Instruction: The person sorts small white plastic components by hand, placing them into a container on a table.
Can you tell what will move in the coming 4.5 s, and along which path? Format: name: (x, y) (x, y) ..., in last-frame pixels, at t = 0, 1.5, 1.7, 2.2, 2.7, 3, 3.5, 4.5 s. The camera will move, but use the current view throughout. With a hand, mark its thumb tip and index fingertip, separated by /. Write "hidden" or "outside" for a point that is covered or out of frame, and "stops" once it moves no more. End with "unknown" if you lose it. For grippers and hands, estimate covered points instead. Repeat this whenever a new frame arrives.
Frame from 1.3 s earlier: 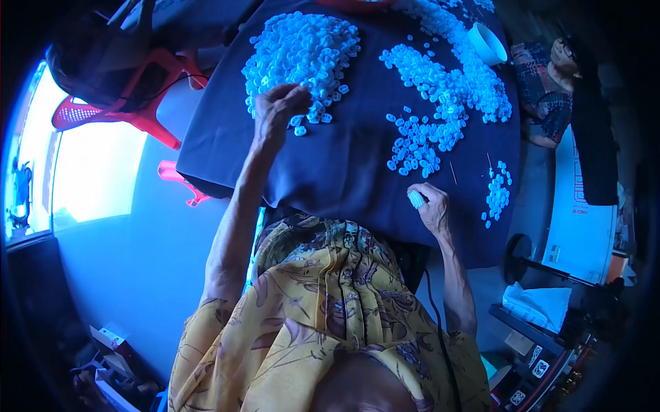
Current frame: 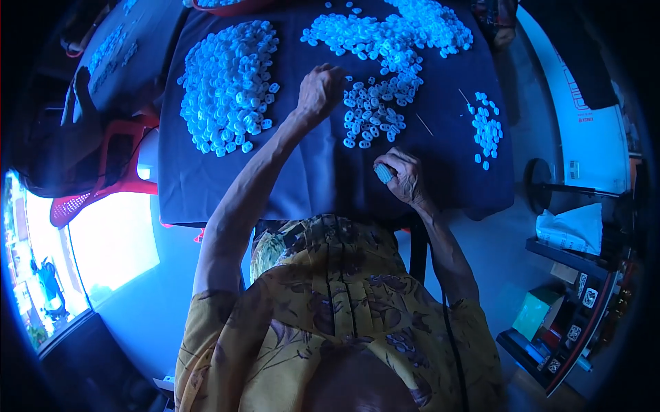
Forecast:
small white plastic insert: hidden (323, 97) (329, 98) (328, 93) (337, 94) (336, 95) (336, 95) (322, 91)
left hand: (344, 80)/(345, 75) (310, 99)/(317, 98) (319, 100)/(324, 95) (327, 96)/(326, 94) (335, 99)/(334, 91) (332, 101)/(334, 92) (333, 101)/(333, 92) (320, 96)/(323, 90)
right hand: (386, 168)/(381, 163) (354, 86)/(353, 87) (361, 85)/(354, 88) (351, 96)/(347, 95) (361, 101)/(354, 92) (359, 96)/(356, 88) (357, 98)/(354, 91) (350, 91)/(341, 81)

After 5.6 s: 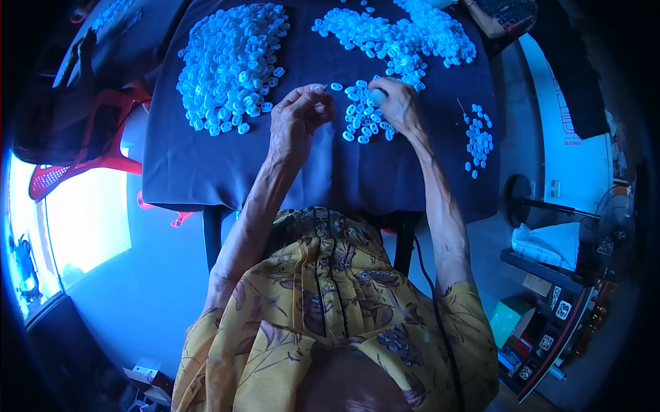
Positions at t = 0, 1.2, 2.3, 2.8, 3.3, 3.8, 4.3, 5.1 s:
small white plastic insert: (323, 88) (337, 94) (338, 87) (333, 85) (333, 86) (335, 86) stops
white oval plastic shell: hidden (365, 77) (355, 72) (347, 72) (347, 75) (347, 82) (350, 80) (346, 86)
left hand: (316, 90)/(322, 90) (338, 92)/(344, 93) (342, 87)/(347, 89) (336, 87)/(343, 88) (337, 89)/(341, 89) (337, 89)/(342, 91) (340, 90)/(344, 92) (342, 92)/(345, 91)
right hand: (376, 92)/(373, 87) (368, 79)/(363, 72) (372, 77)/(361, 63) (364, 76)/(353, 63) (361, 80)/(351, 65) (360, 83)/(348, 71) (356, 84)/(349, 71) (362, 88)/(342, 76)

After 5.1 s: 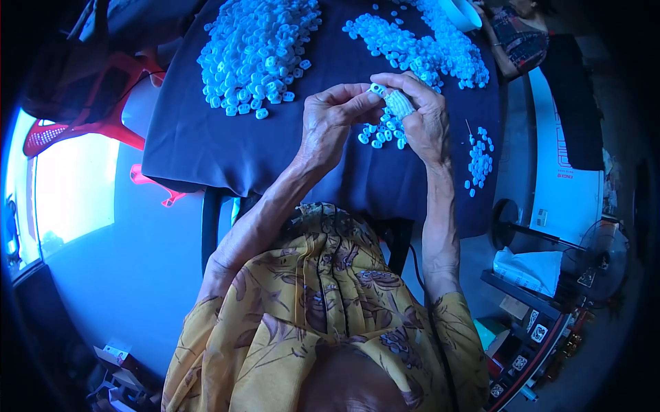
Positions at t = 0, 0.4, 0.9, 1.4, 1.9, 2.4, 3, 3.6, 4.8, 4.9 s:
left hand: (374, 95)/(375, 94) (371, 96)/(372, 97) (365, 94)/(371, 101) (371, 99)/(375, 105) (371, 99)/(374, 105) (370, 98)/(373, 108) (373, 102)/(372, 112) (371, 107)/(373, 115) (257, 48)/(252, 47) (261, 49)/(255, 47)
right hand: (392, 95)/(376, 80) (392, 99)/(374, 83) (383, 111)/(379, 86) (385, 117)/(379, 92) (381, 118)/(383, 104) (386, 120)/(385, 107) (379, 117)/(383, 106) (387, 121)/(387, 115) (407, 109)/(406, 103) (409, 107)/(408, 100)

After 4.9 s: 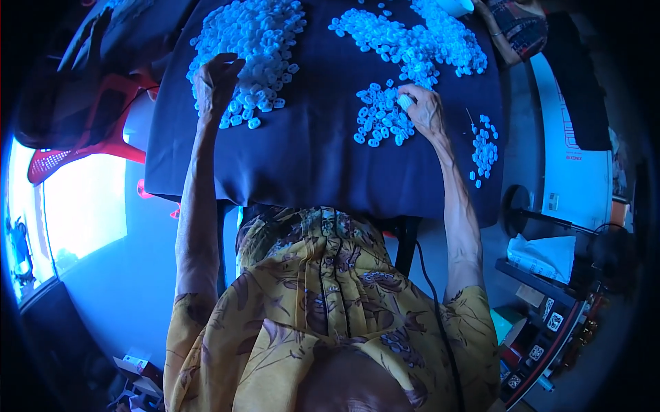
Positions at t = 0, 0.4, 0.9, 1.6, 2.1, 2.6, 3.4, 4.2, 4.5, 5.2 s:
small white plastic insert: hidden hidden hidden (360, 92) (340, 83) (340, 84) (337, 86) (344, 92) (345, 92) (356, 93)
left hand: (242, 59)/(236, 57) (281, 78)/(279, 74) (362, 99)/(361, 96) (354, 92)/(358, 95) (336, 85)/(338, 85) (336, 85)/(339, 87) (334, 86)/(336, 89) (340, 91)/(343, 95) (341, 93)/(343, 95) (356, 97)/(354, 99)
right hand: (404, 99)/(402, 92) (398, 80)/(390, 75) (387, 86)/(384, 84) (375, 95)/(367, 86) (377, 100)/(368, 97) (391, 113)/(378, 109) (401, 96)/(387, 87) (396, 103)/(392, 96) (389, 99)/(389, 96) (377, 106)/(375, 101)

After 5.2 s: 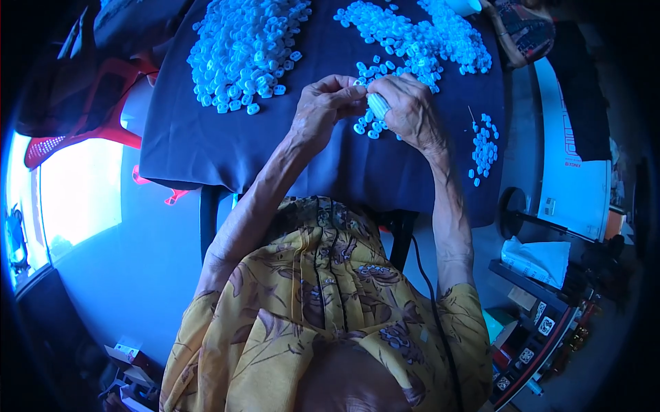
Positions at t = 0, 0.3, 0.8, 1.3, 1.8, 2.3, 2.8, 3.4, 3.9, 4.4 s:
small white plastic insert: (360, 83) (357, 82) (375, 84) (376, 83) (377, 85) (374, 85) (357, 73) (366, 84) (364, 83) (365, 75)
left hand: (360, 87)/(358, 89) (359, 88)/(356, 87) (376, 89)/(378, 90) (378, 91)/(381, 91) (378, 93)/(381, 93) (377, 90)/(377, 92) (358, 79)/(361, 80) (354, 81)/(364, 80) (354, 77)/(358, 83) (358, 79)/(359, 76)
right hand: (380, 97)/(378, 92) (379, 98)/(374, 92) (407, 84)/(395, 77) (403, 85)/(394, 78) (405, 91)/(393, 79) (399, 88)/(387, 77) (402, 83)/(387, 69) (384, 85)/(372, 80) (380, 90)/(372, 84) (374, 81)/(371, 74)

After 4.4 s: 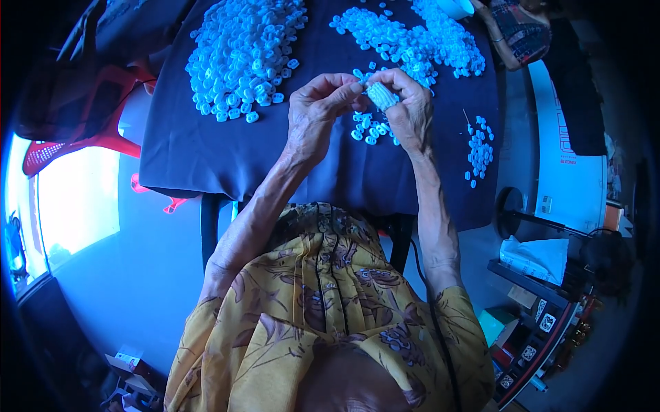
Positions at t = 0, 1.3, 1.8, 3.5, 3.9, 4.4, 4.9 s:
small white plastic insert: (363, 82) (343, 82) (340, 80) (375, 87) (359, 78) stops
white oval plastic shell: hidden hidden hidden (395, 81) (376, 69) (372, 71) (364, 74)
left hand: (356, 87)/(357, 83) (342, 81)/(342, 81) (337, 82)/(338, 81) (376, 91)/(378, 90) (363, 81)/(364, 82) stops
right hand: (372, 88)/(368, 81) (369, 99)/(368, 96) (358, 103)/(358, 101) (404, 93)/(391, 69) (392, 83)/(373, 57) (382, 79)/(370, 58) (377, 77)/(367, 62)

